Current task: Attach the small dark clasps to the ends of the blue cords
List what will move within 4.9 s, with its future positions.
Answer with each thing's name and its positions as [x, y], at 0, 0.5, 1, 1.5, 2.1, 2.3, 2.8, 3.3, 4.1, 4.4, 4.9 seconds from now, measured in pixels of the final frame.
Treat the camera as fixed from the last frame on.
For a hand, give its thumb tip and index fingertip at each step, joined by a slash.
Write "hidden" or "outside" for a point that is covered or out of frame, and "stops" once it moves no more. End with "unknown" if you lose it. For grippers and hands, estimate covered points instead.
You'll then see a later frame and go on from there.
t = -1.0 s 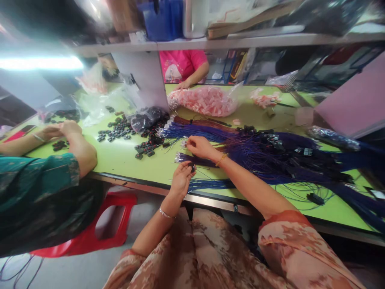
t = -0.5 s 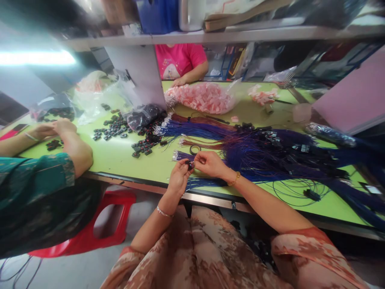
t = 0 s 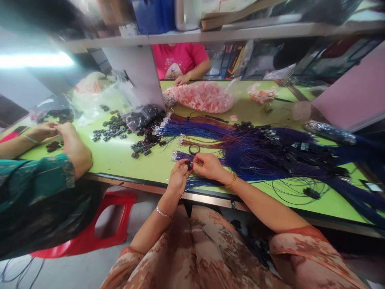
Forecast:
small black clasp: [189, 166] [190, 167] [262, 132] hidden hidden hidden hidden hidden hidden hidden hidden
small black clasp: hidden hidden hidden [137, 156] [139, 165] [152, 164] [169, 169] [170, 170] [171, 174] [171, 171] [175, 169]
left hand: [189, 165]/[186, 161] [191, 166]/[188, 162] [183, 165]/[182, 159] [136, 161]/[137, 155] [144, 166]/[143, 161] [155, 166]/[152, 161] [168, 169]/[170, 162] [170, 170]/[171, 163] [173, 174]/[172, 169] [172, 171]/[171, 167] [175, 169]/[175, 165]
right hand: [194, 165]/[195, 166] [195, 166]/[195, 167] [250, 134]/[254, 127] [253, 137]/[258, 130] [185, 173]/[185, 175] [180, 171]/[179, 172] [177, 169]/[180, 172] [177, 170]/[182, 175] [181, 169]/[183, 174] [197, 156]/[197, 157] [180, 158]/[180, 161]

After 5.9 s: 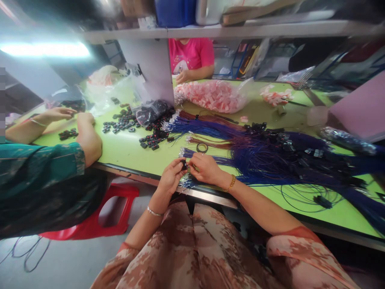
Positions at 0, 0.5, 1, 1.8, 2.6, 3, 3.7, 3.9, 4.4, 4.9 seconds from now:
small black clasp: [184, 165] [187, 165] [186, 164] [191, 162] [193, 164] [215, 154] [272, 133] hidden hidden hidden
small black clasp: hidden hidden hidden hidden hidden hidden hidden [155, 150] [170, 156] [171, 160]
thin brown cord: hidden hidden [223, 147] [228, 164] [229, 167] hidden hidden hidden hidden hidden
left hand: [184, 164]/[184, 160] [188, 164]/[186, 161] [186, 163]/[185, 160] [189, 162]/[190, 157] [194, 162]/[192, 159] [192, 160]/[190, 156] [156, 151]/[156, 150] [157, 153]/[158, 150] [169, 158]/[167, 152] [170, 157]/[170, 154]
right hand: [190, 166]/[191, 168] [192, 168]/[192, 170] [190, 147]/[190, 149] [197, 161]/[199, 163] [197, 163]/[198, 164] [211, 152]/[210, 147] [260, 134]/[261, 132] [208, 169]/[208, 171] [204, 176]/[206, 178] [203, 176]/[205, 180]

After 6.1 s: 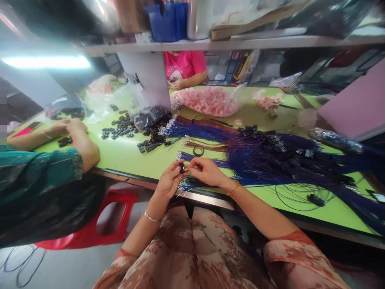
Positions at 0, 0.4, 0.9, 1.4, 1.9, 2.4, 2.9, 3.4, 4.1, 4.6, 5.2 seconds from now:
thin blue cord: [223, 174] [223, 176] [223, 178] [223, 179] [217, 179] [213, 178] hidden hidden hidden hidden hidden
thin purple cord: hidden hidden hidden hidden hidden hidden [218, 162] [223, 172] [224, 172] hidden hidden
left hand: [182, 168]/[183, 162] [183, 169]/[185, 162] [186, 170]/[185, 166] [187, 172]/[183, 170] [186, 172]/[182, 170] [186, 171]/[183, 167] [187, 168]/[185, 165] [187, 167]/[186, 164] [190, 167]/[187, 165] stops
right hand: [190, 171]/[192, 172] [192, 172]/[191, 173] [190, 173]/[190, 175] [189, 176]/[190, 179] [192, 166]/[191, 168] [197, 156]/[197, 157] [185, 157]/[185, 159] [194, 168]/[195, 170] [194, 170]/[194, 171] [197, 155]/[196, 158] [202, 143]/[201, 144]

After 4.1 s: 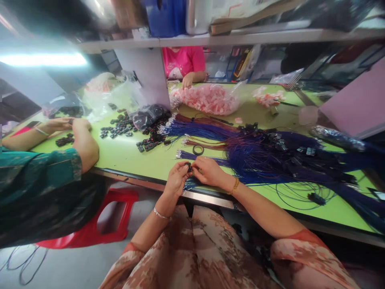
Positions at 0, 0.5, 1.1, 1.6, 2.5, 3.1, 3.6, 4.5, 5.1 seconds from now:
small black clasp: [189, 168] [188, 165] [188, 165] [188, 166] [194, 159] [196, 159] [197, 160] [258, 140] hidden
thin brown cord: hidden hidden [223, 145] [223, 145] [230, 157] [231, 160] [230, 161] hidden hidden
left hand: [190, 166]/[187, 165] [189, 164]/[186, 163] [189, 164]/[186, 163] [189, 164]/[186, 163] [193, 157]/[191, 155] [195, 157]/[194, 156] [197, 158]/[194, 158] [185, 161]/[184, 156] [144, 154]/[145, 152]
right hand: [193, 169]/[194, 170] [196, 154]/[196, 157] [201, 142]/[200, 143] [201, 138]/[200, 140] [201, 155]/[202, 157] [200, 157]/[201, 159] [200, 159]/[200, 160] [257, 140]/[255, 136] [200, 176]/[200, 177]

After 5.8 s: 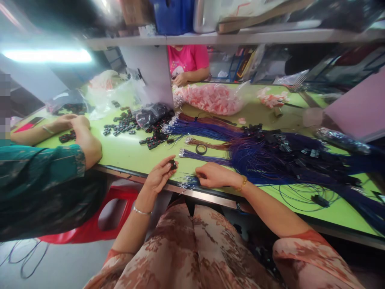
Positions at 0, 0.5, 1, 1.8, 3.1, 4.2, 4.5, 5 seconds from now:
small black clasp: [173, 165] [176, 168] [184, 170] [187, 171] [189, 168] [191, 167] stops
thin blue cord: [220, 179] [223, 169] [223, 174] [225, 176] [218, 176] hidden hidden hidden
thin purple cord: hidden hidden hidden hidden [220, 160] [229, 170] stops
left hand: [172, 164]/[173, 157] [175, 167]/[176, 162] [183, 168]/[184, 163] [188, 170]/[185, 166] [191, 167]/[188, 164] stops
right hand: [203, 179]/[203, 181] [203, 168]/[204, 169] [194, 171]/[195, 172] [192, 173]/[192, 174] [202, 156]/[202, 157] [199, 166]/[201, 172] stops

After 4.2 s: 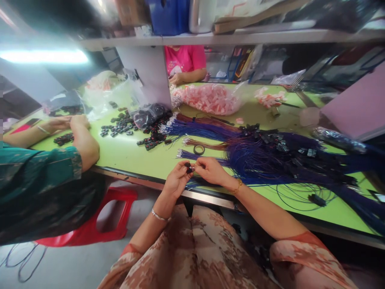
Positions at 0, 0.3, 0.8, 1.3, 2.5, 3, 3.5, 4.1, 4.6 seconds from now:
small black clasp: [188, 168] [189, 168] [189, 168] [191, 168] [192, 166] [193, 163] [196, 162] [198, 162] [199, 161]
thin brown cord: hidden hidden hidden hidden [224, 147] [229, 157] [231, 162] [232, 163] [235, 163]
left hand: [188, 168]/[187, 163] [188, 168]/[187, 163] [188, 168]/[187, 164] [191, 167]/[189, 164] [193, 165]/[190, 163] [193, 161]/[191, 159] [195, 159]/[194, 157] [198, 159]/[195, 160] [199, 158]/[195, 160]
right hand: [196, 167]/[198, 173] [196, 167]/[200, 173] [195, 168]/[200, 173] [196, 169]/[197, 173] [199, 139]/[198, 141] [201, 155]/[201, 155] [202, 160]/[203, 161] stops

